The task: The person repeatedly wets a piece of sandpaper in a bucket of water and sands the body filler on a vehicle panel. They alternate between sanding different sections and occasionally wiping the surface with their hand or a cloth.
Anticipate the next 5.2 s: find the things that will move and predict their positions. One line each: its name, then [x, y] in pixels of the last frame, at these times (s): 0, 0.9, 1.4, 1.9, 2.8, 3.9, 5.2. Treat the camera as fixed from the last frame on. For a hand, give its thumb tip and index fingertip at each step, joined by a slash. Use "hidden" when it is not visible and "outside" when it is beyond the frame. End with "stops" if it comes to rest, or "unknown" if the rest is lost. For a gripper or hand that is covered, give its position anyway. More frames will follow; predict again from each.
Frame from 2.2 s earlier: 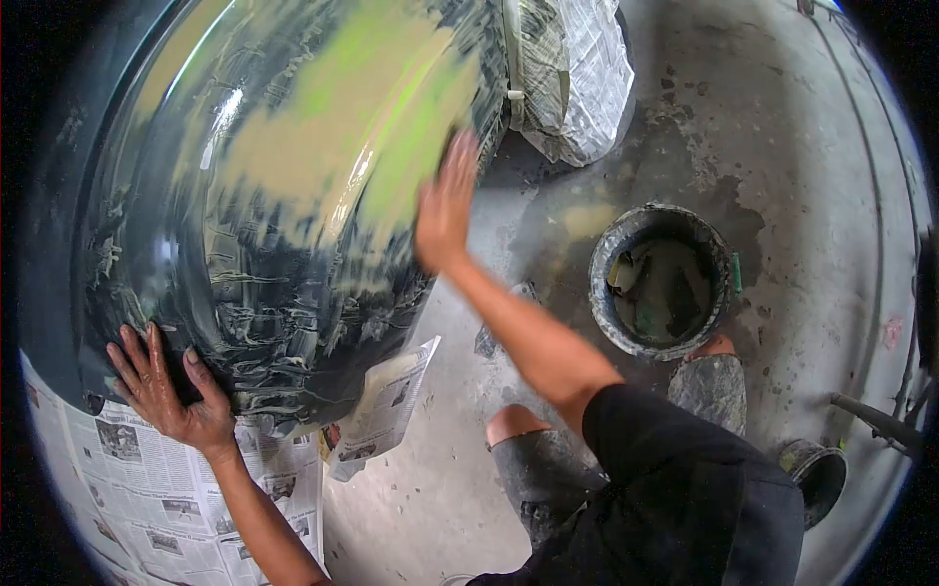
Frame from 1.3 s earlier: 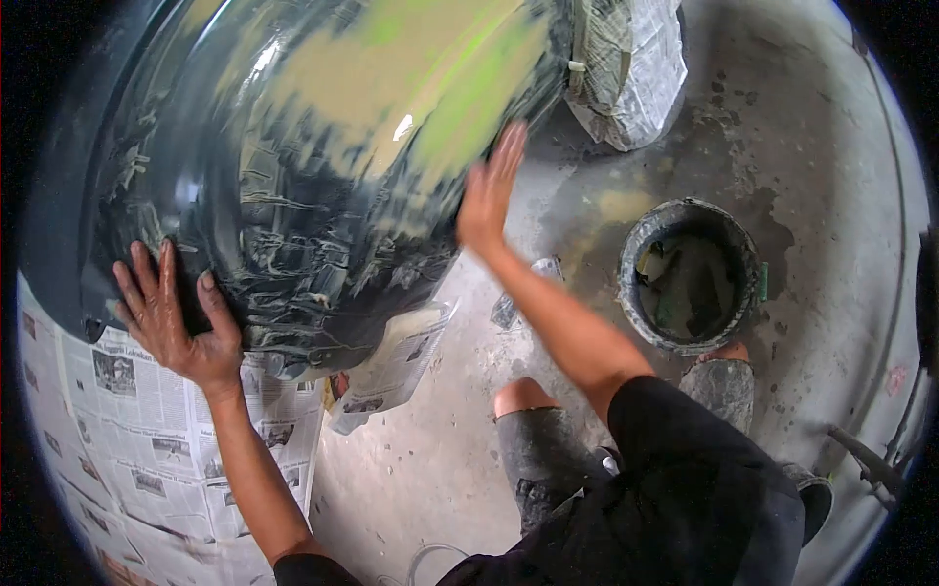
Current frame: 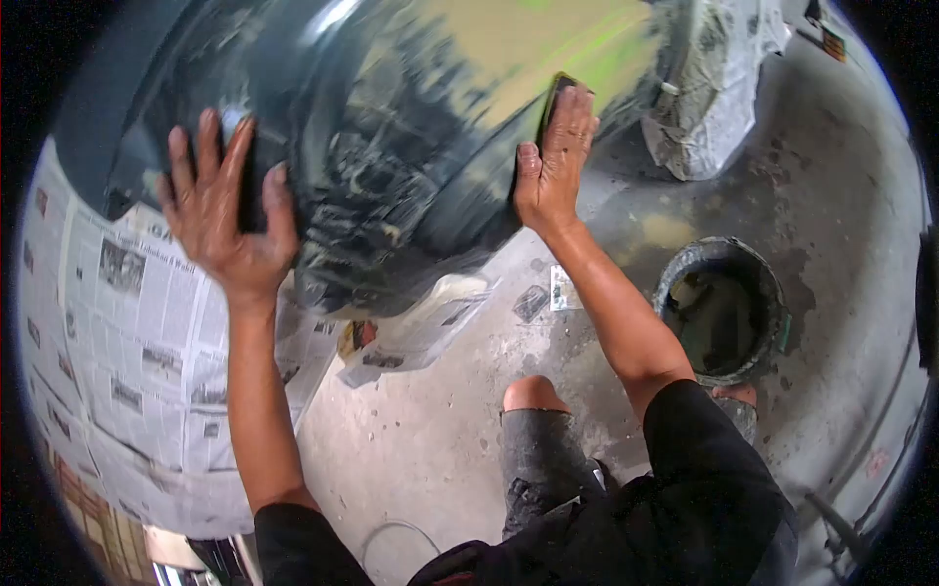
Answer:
dark sandpaper with yellow backing pad: [558, 105] [534, 70] [624, 13] outside outside outside outside
right hand: [510, 152]/[547, 95] [533, 122]/[528, 60] [625, 37]/[634, 3] outside outside outside outside

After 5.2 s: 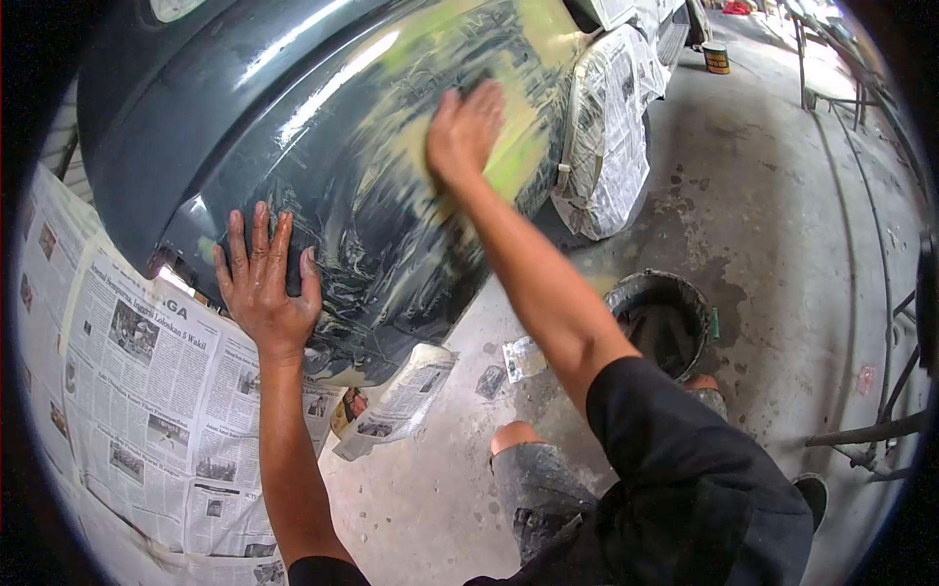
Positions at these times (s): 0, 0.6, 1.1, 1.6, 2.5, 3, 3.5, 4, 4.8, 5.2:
dark sandpaper with yellow backing pad: [472, 94] [614, 168] [660, 333] [640, 331] [638, 364] [633, 400] [644, 380] [654, 360] [626, 373] [648, 353]
yellow sanding block: hidden [620, 332] [620, 332] [620, 332] [620, 332] [620, 332] [620, 332] [616, 341] [611, 355] [613, 359]
left hand: [296, 249]/[286, 211] [365, 234]/[317, 181] [412, 251]/[382, 203] [378, 272]/[310, 224] unknown
right hand: [427, 108]/[467, 86] [618, 163]/[612, 167] [662, 323]/[659, 320] [642, 322]/[635, 320] [640, 377]/[641, 376] [637, 411]/[645, 410] [652, 371]/[660, 367] [646, 365]/[653, 365] [624, 393]/[625, 382] [647, 367]/[657, 356]

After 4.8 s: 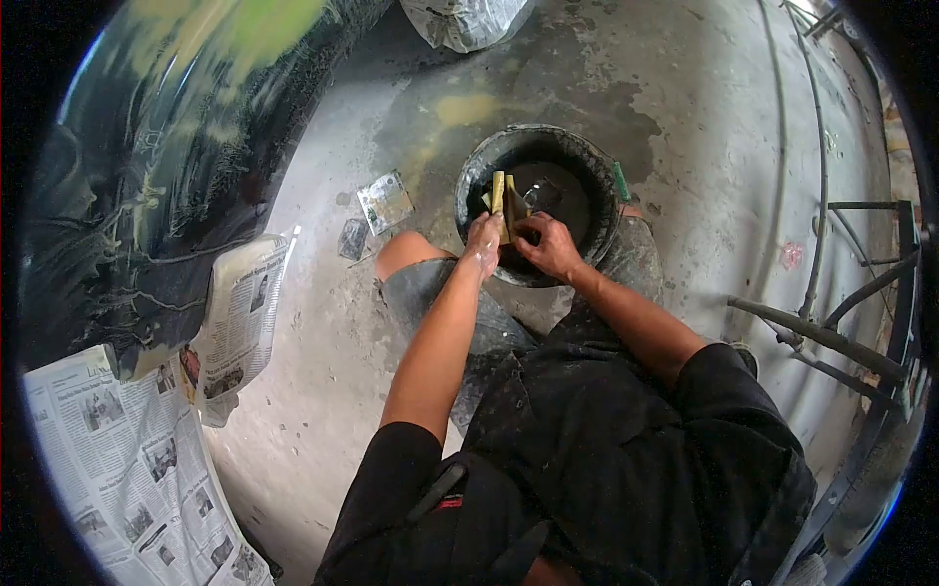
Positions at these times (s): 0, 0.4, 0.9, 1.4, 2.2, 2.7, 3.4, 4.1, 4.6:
dark sandpaper with yellow backing pad: [518, 214] [546, 190] [526, 200] [528, 203] [527, 187] [524, 201] [526, 201] outside outside
yellow sanding block: [497, 196] [503, 204] [502, 201] [502, 208] [502, 216] stops
left hand: [501, 215]/[503, 210] [503, 209]/[513, 205] [508, 216]/[492, 197] [511, 213]/[508, 224] [504, 205]/[501, 197] [499, 205]/[494, 206] [290, 237]/[271, 190] unknown
right hand: [520, 241]/[519, 227] [546, 208]/[558, 193] [540, 207]/[542, 209] [562, 198]/[559, 203] [556, 190]/[556, 183] [549, 200]/[552, 197] [533, 197]/[539, 189] outside outside

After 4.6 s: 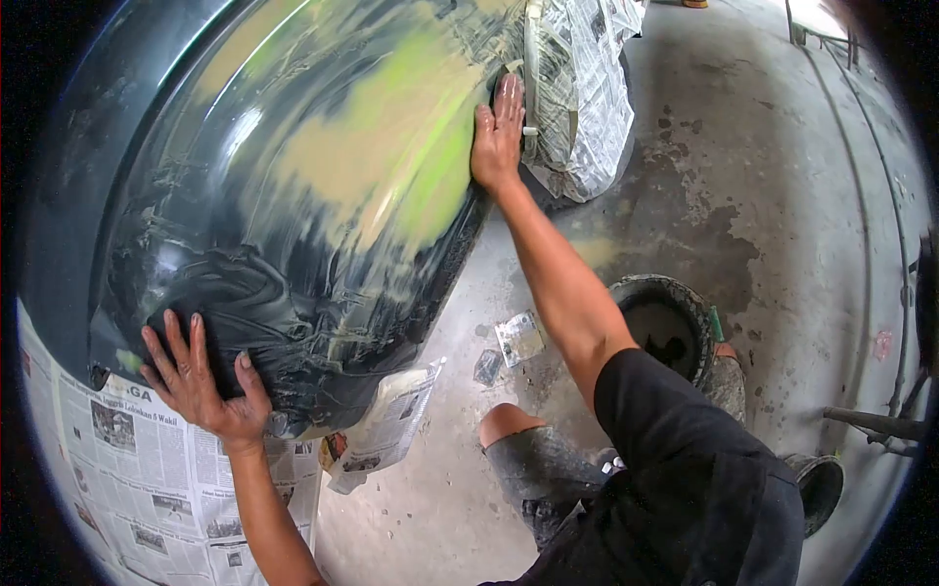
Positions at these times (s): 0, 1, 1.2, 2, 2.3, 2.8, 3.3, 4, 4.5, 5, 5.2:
dark sandpaper with yellow backing pad: [502, 91] [507, 130] [509, 121] [499, 40] [375, 277] [362, 311] [400, 319] hidden hidden [501, 190] [498, 196]
right hand: [473, 116]/[502, 83] [488, 132]/[516, 112] [493, 128]/[517, 108] [482, 39]/[513, 25] [368, 325]/[379, 257] [369, 350]/[358, 292] [390, 358]/[391, 302] [486, 179]/[511, 157] [501, 180]/[516, 168] [490, 207]/[505, 188] [491, 193]/[507, 180]

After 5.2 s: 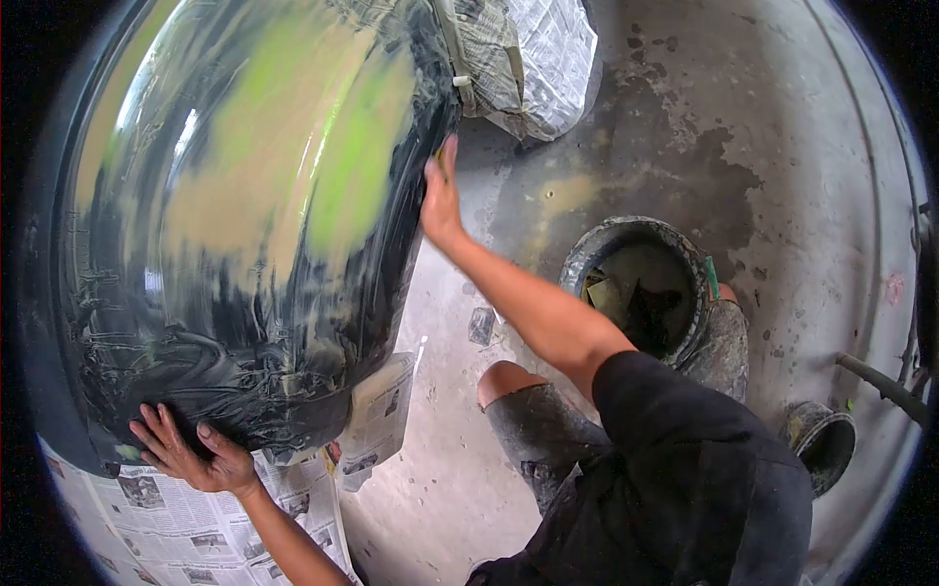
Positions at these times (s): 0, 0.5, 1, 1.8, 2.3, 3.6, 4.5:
dark sandpaper with yellow backing pad: [442, 161] [399, 310] [378, 151] [213, 115] hidden [155, 429] [125, 66]
left hand: [194, 425]/[157, 399] [194, 424]/[158, 399] [192, 426]/[158, 400] [193, 427]/[156, 404] [194, 433]/[150, 412] [239, 496]/[155, 503] [242, 450]/[148, 469]
right hand: [430, 162]/[449, 139] [386, 302]/[406, 286] [342, 196]/[384, 134] [205, 167]/[213, 89] [155, 255]/[123, 191] [187, 438]/[133, 431] [131, 92]/[117, 58]

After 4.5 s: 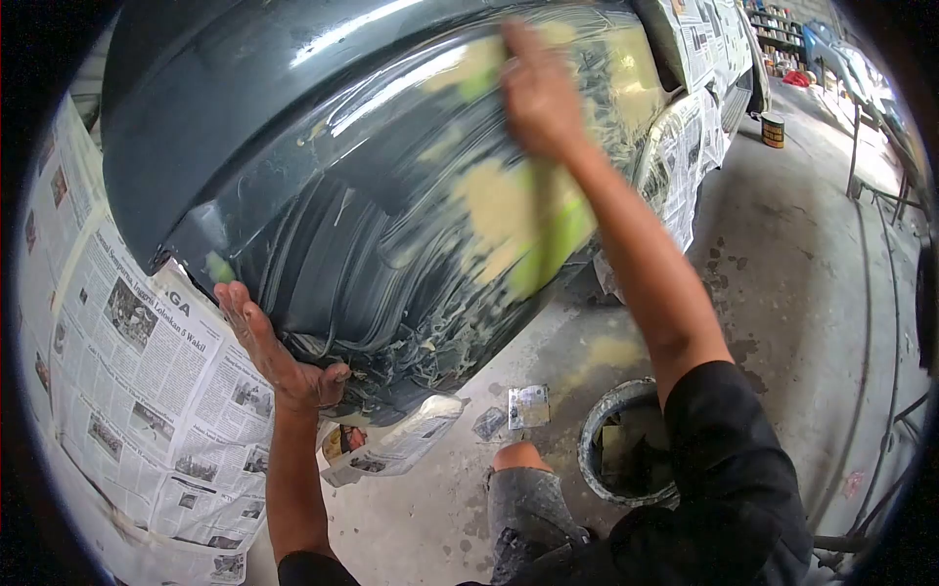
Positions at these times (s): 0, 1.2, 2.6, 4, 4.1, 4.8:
dark sandpaper with yellow backing pad: [512, 47] [584, 4] [288, 140] [644, 430] [647, 407] [571, 36]
right hand: [503, 69]/[506, 30] [584, 4]/outside [289, 187]/[318, 95] [646, 440]/[646, 439] [654, 414]/[654, 417] [545, 38]/[590, 35]

